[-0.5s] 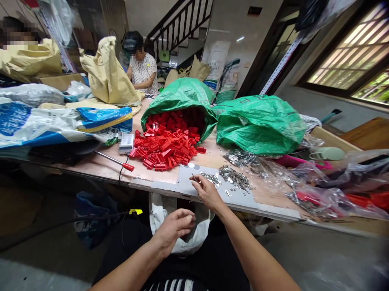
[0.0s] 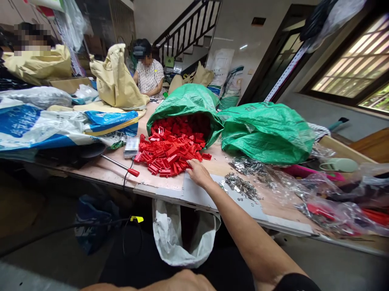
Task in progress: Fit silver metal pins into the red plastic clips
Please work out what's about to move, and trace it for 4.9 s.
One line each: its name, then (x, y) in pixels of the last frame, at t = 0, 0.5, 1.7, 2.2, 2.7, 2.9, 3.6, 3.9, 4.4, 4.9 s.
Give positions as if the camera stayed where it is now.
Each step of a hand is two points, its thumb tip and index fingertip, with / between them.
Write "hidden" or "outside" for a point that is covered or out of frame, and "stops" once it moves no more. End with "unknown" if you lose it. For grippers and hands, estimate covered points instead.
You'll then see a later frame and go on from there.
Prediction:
red plastic clip: hidden hidden (197, 217) (197, 217) (197, 219) (196, 218) (200, 230) (200, 228) (195, 219) (194, 218)
small yellow-handled screwdriver: (202, 182) (201, 176) hidden (218, 216) (212, 219) (211, 218) (215, 221) (215, 223) (223, 214) (227, 197)
right hand: (187, 168)/(185, 161) (193, 178)/(191, 169) (237, 201)/(235, 201) (209, 216)/(209, 217) (207, 219)/(206, 221) (207, 220)/(204, 221) (205, 225)/(211, 223) (209, 229)/(210, 225) (215, 215)/(214, 214) (225, 197)/(224, 199)

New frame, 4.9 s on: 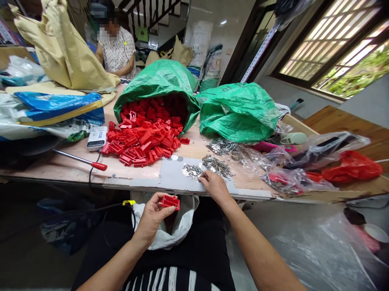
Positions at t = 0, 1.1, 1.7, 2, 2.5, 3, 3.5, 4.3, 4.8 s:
red plastic clip: (170, 203) (170, 196) (172, 196) (173, 195) (171, 193) (172, 194) (168, 187) (170, 180) (170, 180)
small yellow-handled screwdriver: (204, 177) (198, 182) (189, 197) (192, 196) (186, 196) (186, 197) (187, 186) (181, 186) (182, 189)
left hand: (175, 205)/(171, 198) (171, 197)/(169, 183) (174, 196)/(174, 182) (175, 196)/(175, 181) (173, 192)/(173, 179) (174, 193)/(174, 179) (175, 192)/(171, 180) (174, 187)/(176, 173) (173, 187)/(176, 177)
right hand: (202, 178)/(201, 180) (189, 185)/(188, 184) (180, 205)/(177, 203) (181, 204)/(181, 200) (182, 199)/(177, 199) (182, 201)/(178, 201) (186, 190)/(180, 183) (182, 187)/(177, 186) (179, 187)/(175, 187)

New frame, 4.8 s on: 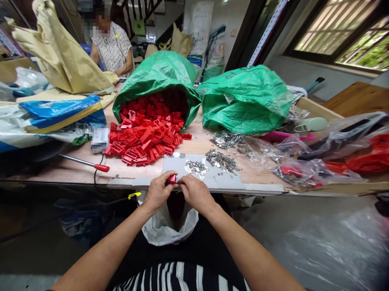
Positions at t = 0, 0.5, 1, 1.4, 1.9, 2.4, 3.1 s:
red plastic clip: (172, 179) (169, 191) (171, 204) (170, 206) hidden hidden hidden
small yellow-handled screwdriver: (184, 188) (186, 192) (184, 198) (183, 203) hidden hidden hidden
left hand: (176, 185)/(178, 175) (179, 196)/(175, 185) (167, 193)/(173, 195) (168, 196)/(168, 198) (154, 209)/(143, 196) (149, 204)/(147, 199) (142, 200)/(142, 195)
right hand: (181, 185)/(178, 185) (190, 201)/(183, 190) (182, 210)/(173, 196) (187, 206)/(179, 198) (190, 205)/(200, 195) (195, 208)/(195, 208) (196, 208)/(198, 208)

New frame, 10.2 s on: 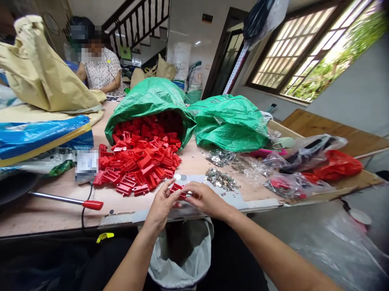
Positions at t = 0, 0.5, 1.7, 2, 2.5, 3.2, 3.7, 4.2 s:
red plastic clip: (178, 191) (176, 190) (180, 199) (180, 198) (188, 212) (186, 214) (167, 192) (168, 193)
small yellow-handled screwdriver: hidden hidden (192, 195) (194, 191) (202, 204) (203, 209) hidden hidden
left hand: (181, 189)/(176, 180) (177, 188)/(176, 182) (185, 202)/(183, 192) (184, 202)/(180, 192) (190, 215)/(194, 206) (189, 221)/(186, 208) (171, 196)/(164, 184) (173, 196)/(167, 183)
right hand: (186, 196)/(179, 192) (209, 180)/(207, 177) (188, 197)/(184, 197) (193, 193)/(188, 193) (191, 209)/(198, 206) (194, 218)/(193, 210) (206, 185)/(205, 186) (225, 191)/(222, 192)

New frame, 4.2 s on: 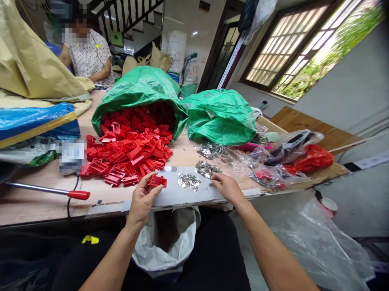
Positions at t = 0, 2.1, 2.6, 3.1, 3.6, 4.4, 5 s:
red plastic clip: (157, 182) (164, 184) (168, 189) (169, 188) (165, 188) stops
small yellow-handled screwdriver: hidden hidden (187, 184) (190, 182) (182, 192) (177, 194) (182, 191)
silver metal pin: hidden hidden hidden (179, 185) (174, 192) hidden hidden
left hand: (162, 185)/(156, 173) (173, 189)/(168, 175) (176, 194)/(172, 183) (175, 194)/(170, 182) (168, 193)/(171, 180) (169, 195)/(172, 184) (170, 194)/(167, 185)

